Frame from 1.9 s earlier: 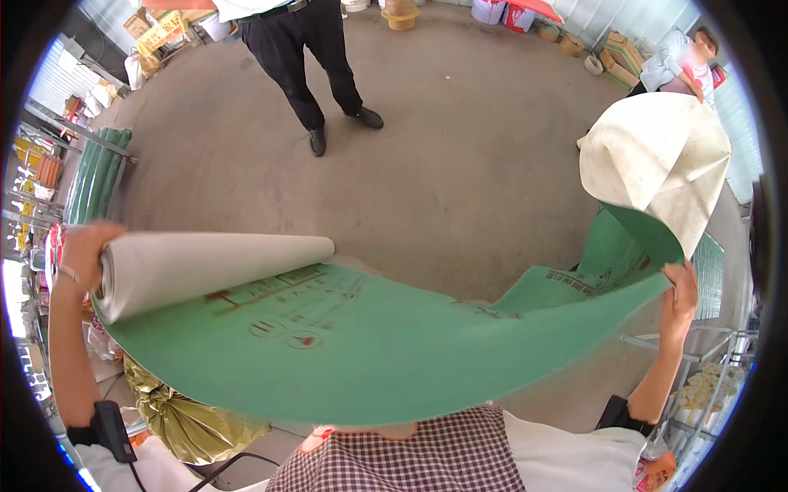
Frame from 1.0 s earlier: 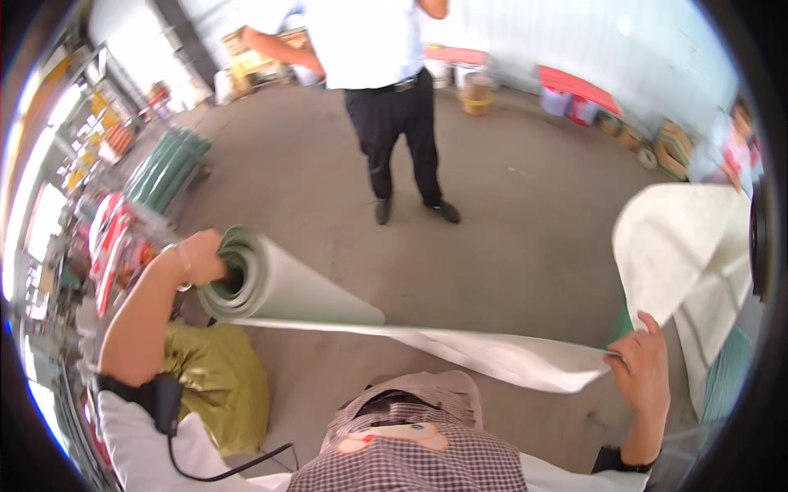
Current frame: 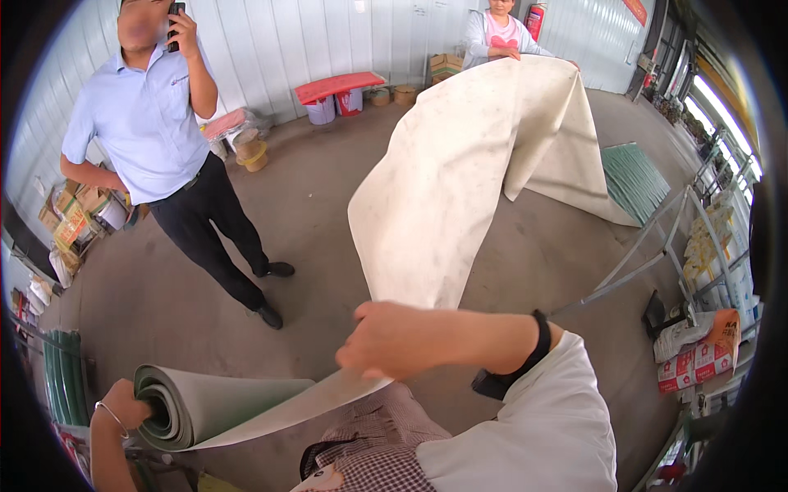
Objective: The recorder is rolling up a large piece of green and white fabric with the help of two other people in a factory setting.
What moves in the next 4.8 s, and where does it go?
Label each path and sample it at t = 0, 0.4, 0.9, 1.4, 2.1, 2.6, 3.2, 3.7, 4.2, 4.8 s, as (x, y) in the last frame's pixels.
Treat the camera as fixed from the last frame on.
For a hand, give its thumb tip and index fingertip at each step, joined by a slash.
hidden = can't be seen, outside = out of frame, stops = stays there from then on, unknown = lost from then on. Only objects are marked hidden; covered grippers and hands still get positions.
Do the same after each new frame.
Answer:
green and white fabric roll: (219, 403) (240, 369) (239, 338) (231, 350) (244, 357) (238, 317) (261, 323) (232, 302) (243, 299) (280, 299)
left hand: (148, 411)/(150, 395) (181, 365)/(189, 319) (193, 329)/(199, 290) (203, 316)/(225, 288) (219, 333)/(224, 300) (219, 312)/(232, 255) (235, 301)/(242, 267) (222, 295)/(254, 264) (232, 268)/(242, 206) (264, 305)/(275, 290)
right hand: (366, 373)/(366, 363) (341, 369)/(336, 367) (326, 351)/(328, 348) (322, 371)/(318, 367) (303, 370)/(310, 370) (286, 366)/(289, 365) (280, 411)/(261, 385) (294, 384)/(260, 326) (267, 324)/(241, 291) (318, 331)/(310, 260)

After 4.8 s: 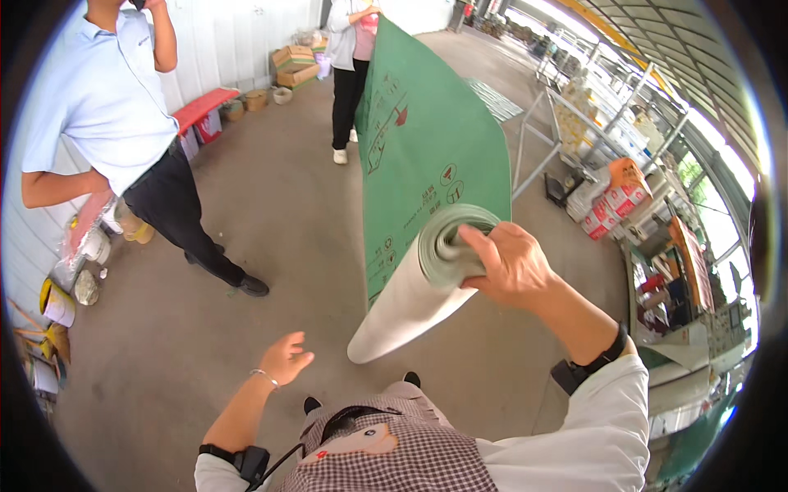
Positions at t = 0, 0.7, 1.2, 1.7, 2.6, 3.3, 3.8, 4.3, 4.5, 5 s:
green and white fabric roll: (416, 293) (378, 254) (365, 225) (392, 192) (400, 147) (411, 149) (398, 131) (397, 127) (384, 111) (381, 106)
left hand: (309, 351)/(298, 332) (304, 390)/(300, 383) (301, 383)/(299, 377) (311, 363)/(306, 359) (347, 235)/(345, 232) (397, 211)/(375, 175) (394, 193)/(363, 161) (392, 189)/(361, 162) (389, 187)/(355, 164) (375, 178)/(345, 159)
right hand: (463, 290)/(459, 225) (461, 248)/(465, 166) (438, 176)/(417, 113) (439, 150)/(432, 96) (440, 97)/(421, 77) (441, 112)/(456, 111) (415, 92)/(419, 90) (413, 87)/(414, 85) (413, 76)/(419, 74) (401, 65)/(417, 67)

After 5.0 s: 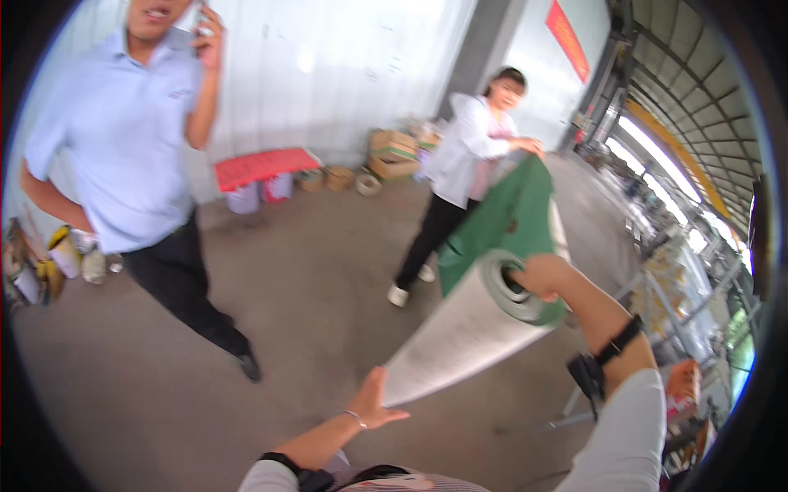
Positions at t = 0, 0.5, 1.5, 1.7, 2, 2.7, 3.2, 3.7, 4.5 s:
green and white fabric roll: (465, 330) (461, 317) (444, 292) (468, 285) (462, 290) (467, 275) (474, 277) (497, 279) (500, 279)
left hand: (411, 415)/(388, 368) (426, 378)/(411, 322) (434, 342)/(399, 288) (441, 347)/(409, 295) (444, 338)/(412, 292) (456, 350)/(431, 295) (412, 319)/(354, 275) (394, 331)/(331, 291) (446, 329)/(390, 270)
right hand: (521, 279)/(540, 290) (503, 283)/(513, 279) (475, 248)/(471, 237) (485, 234)/(466, 201) (480, 252)/(449, 227) (491, 255)/(493, 248) (485, 255)/(473, 240) (501, 255)/(481, 227) (517, 279)/(505, 237)

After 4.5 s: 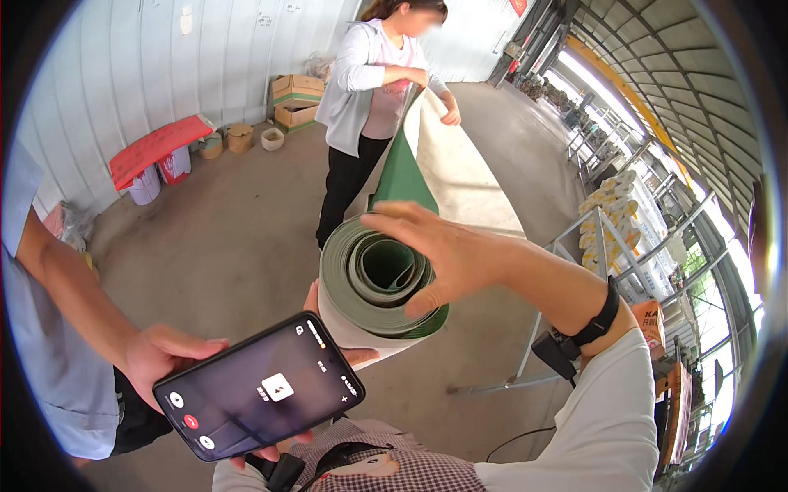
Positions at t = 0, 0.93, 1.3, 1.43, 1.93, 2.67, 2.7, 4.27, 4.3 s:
green and white fabric roll: (376, 293) (385, 308) (393, 323) (395, 323) (386, 326) (383, 341) (381, 340) (380, 352) (380, 352)
left hand: (293, 386)/(220, 295) (383, 382)/(319, 297) (388, 381)/(332, 307) (389, 383)/(337, 308) (387, 390)/(335, 308) (389, 403)/(333, 331) (389, 404)/(333, 332) (401, 404)/(338, 341) (400, 405)/(338, 342)
right hand: (406, 287)/(382, 217) (404, 296)/(411, 226) (444, 376)/(417, 308) (440, 376)/(414, 313) (418, 372)/(397, 333) (414, 388)/(390, 350) (414, 389)/(390, 351) (418, 397)/(403, 358) (418, 398)/(403, 359)

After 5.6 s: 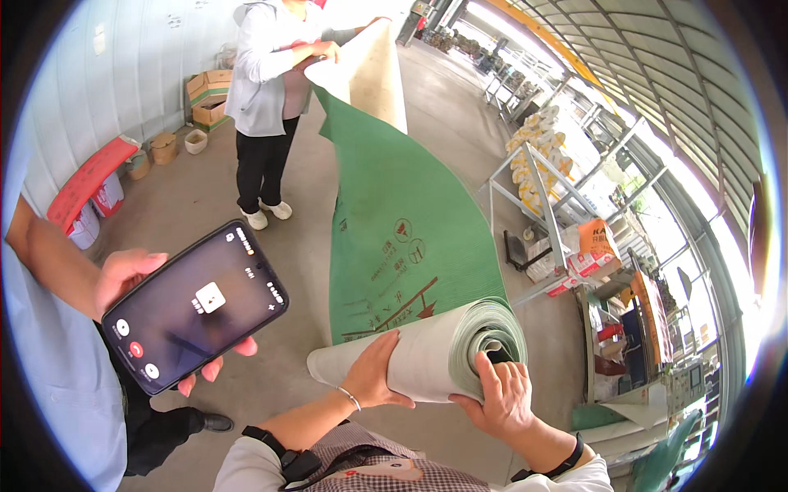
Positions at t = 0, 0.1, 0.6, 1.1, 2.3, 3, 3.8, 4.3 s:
green and white fabric roll: (421, 357) (426, 354) (434, 373) (436, 350) (432, 336) (400, 312) (418, 343) (407, 337)
left hand: (412, 403)/(396, 333) (414, 401)/(399, 329) (417, 406)/(413, 341) (402, 390)/(375, 326) (414, 375)/(387, 321) (410, 368)/(364, 309) (392, 394)/(364, 344) (353, 352)/(331, 321)
right hand: (454, 400)/(480, 352) (459, 392)/(490, 341) (503, 427)/(498, 382) (484, 384)/(508, 314) (505, 345)/(501, 290) (440, 320)/(457, 254) (483, 367)/(476, 330) (445, 370)/(445, 308)

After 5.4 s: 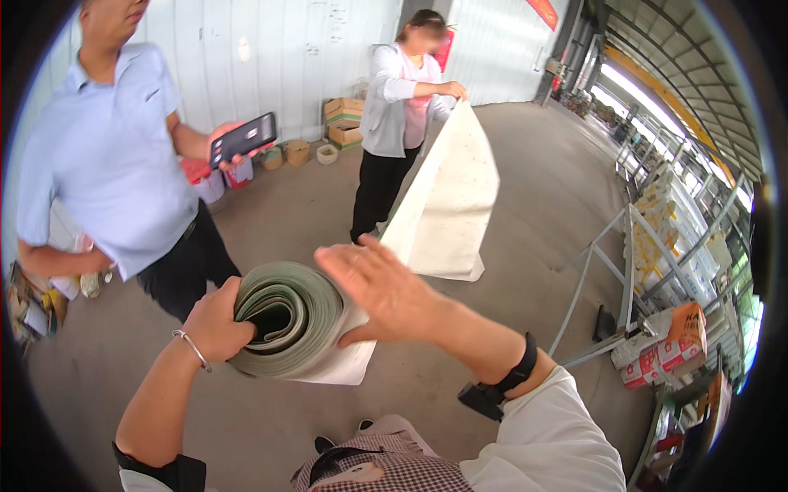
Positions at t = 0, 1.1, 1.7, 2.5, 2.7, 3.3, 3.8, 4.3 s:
green and white fabric roll: (289, 325) (256, 309) (258, 321) (246, 299) (227, 293) (198, 362) (186, 397) (166, 393)
left hand: (252, 326)/(245, 291) (139, 427)/(138, 413) (130, 429)/(129, 419) (129, 374)/(142, 356) (151, 346)/(146, 289) (134, 393)/(144, 355) (146, 450)/(140, 432) (142, 434)/(127, 427)
right hand: (343, 338)/(319, 261) (480, 197)/(473, 191) (532, 222)/(515, 223) (476, 224)/(466, 217) (447, 240)/(437, 235) (404, 232)/(395, 229) (373, 226)/(362, 227) (332, 257)/(322, 258)

